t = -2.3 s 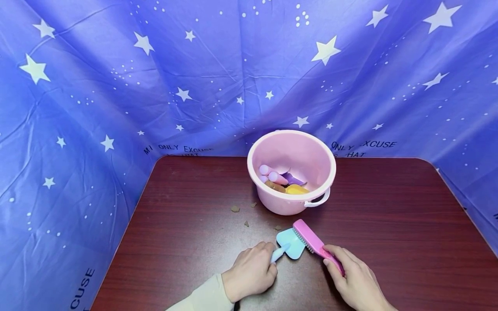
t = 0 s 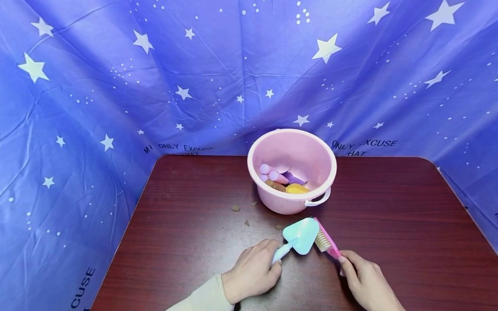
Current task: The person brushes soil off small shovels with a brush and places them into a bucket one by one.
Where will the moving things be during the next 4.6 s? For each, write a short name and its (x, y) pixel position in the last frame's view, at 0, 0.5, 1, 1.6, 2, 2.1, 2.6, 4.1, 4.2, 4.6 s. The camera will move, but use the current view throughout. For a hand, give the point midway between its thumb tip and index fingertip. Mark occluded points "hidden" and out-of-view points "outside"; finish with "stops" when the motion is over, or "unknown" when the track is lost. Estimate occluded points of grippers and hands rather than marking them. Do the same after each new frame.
pink scrub brush: (329, 244) (317, 256) (320, 255) (331, 242) (333, 240) (331, 242) (318, 259) (329, 241) stops
right hand: (345, 259) (332, 267) (335, 265) (348, 256) (350, 254) (348, 256) (331, 267) (346, 255) (348, 255) (350, 253)

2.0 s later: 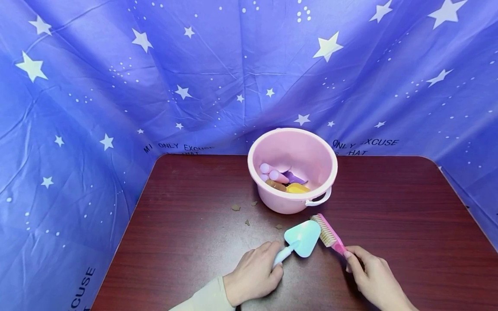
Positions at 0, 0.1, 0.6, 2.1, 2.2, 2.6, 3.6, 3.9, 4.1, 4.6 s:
light blue toy shovel: (298, 241) (299, 240) (301, 239) (296, 244) (296, 244) (293, 244) (277, 233) (278, 233) (281, 232) (289, 234)
pink scrub brush: (334, 240) (332, 242) (318, 258) (329, 241) (330, 240) (332, 239) (350, 235) (353, 236) (356, 235) (360, 232)
left hand: (286, 262) (287, 261) (290, 261) (287, 262) (286, 262) (283, 261) (266, 249) (264, 248) (265, 248) (270, 249)
right hand: (351, 254) (348, 256) (332, 267) (347, 255) (349, 255) (351, 253) (366, 252) (371, 252) (373, 251) (378, 248)

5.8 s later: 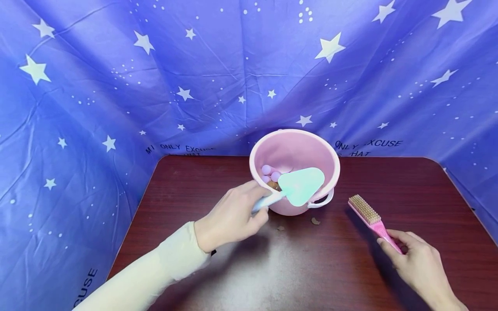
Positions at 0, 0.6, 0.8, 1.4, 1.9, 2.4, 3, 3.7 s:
light blue toy shovel: (293, 190) (297, 179) (298, 178) (306, 174) (303, 172) (300, 175) (302, 178) hidden
left hand: (274, 205) (281, 189) (282, 188) (293, 181) (296, 176) stops

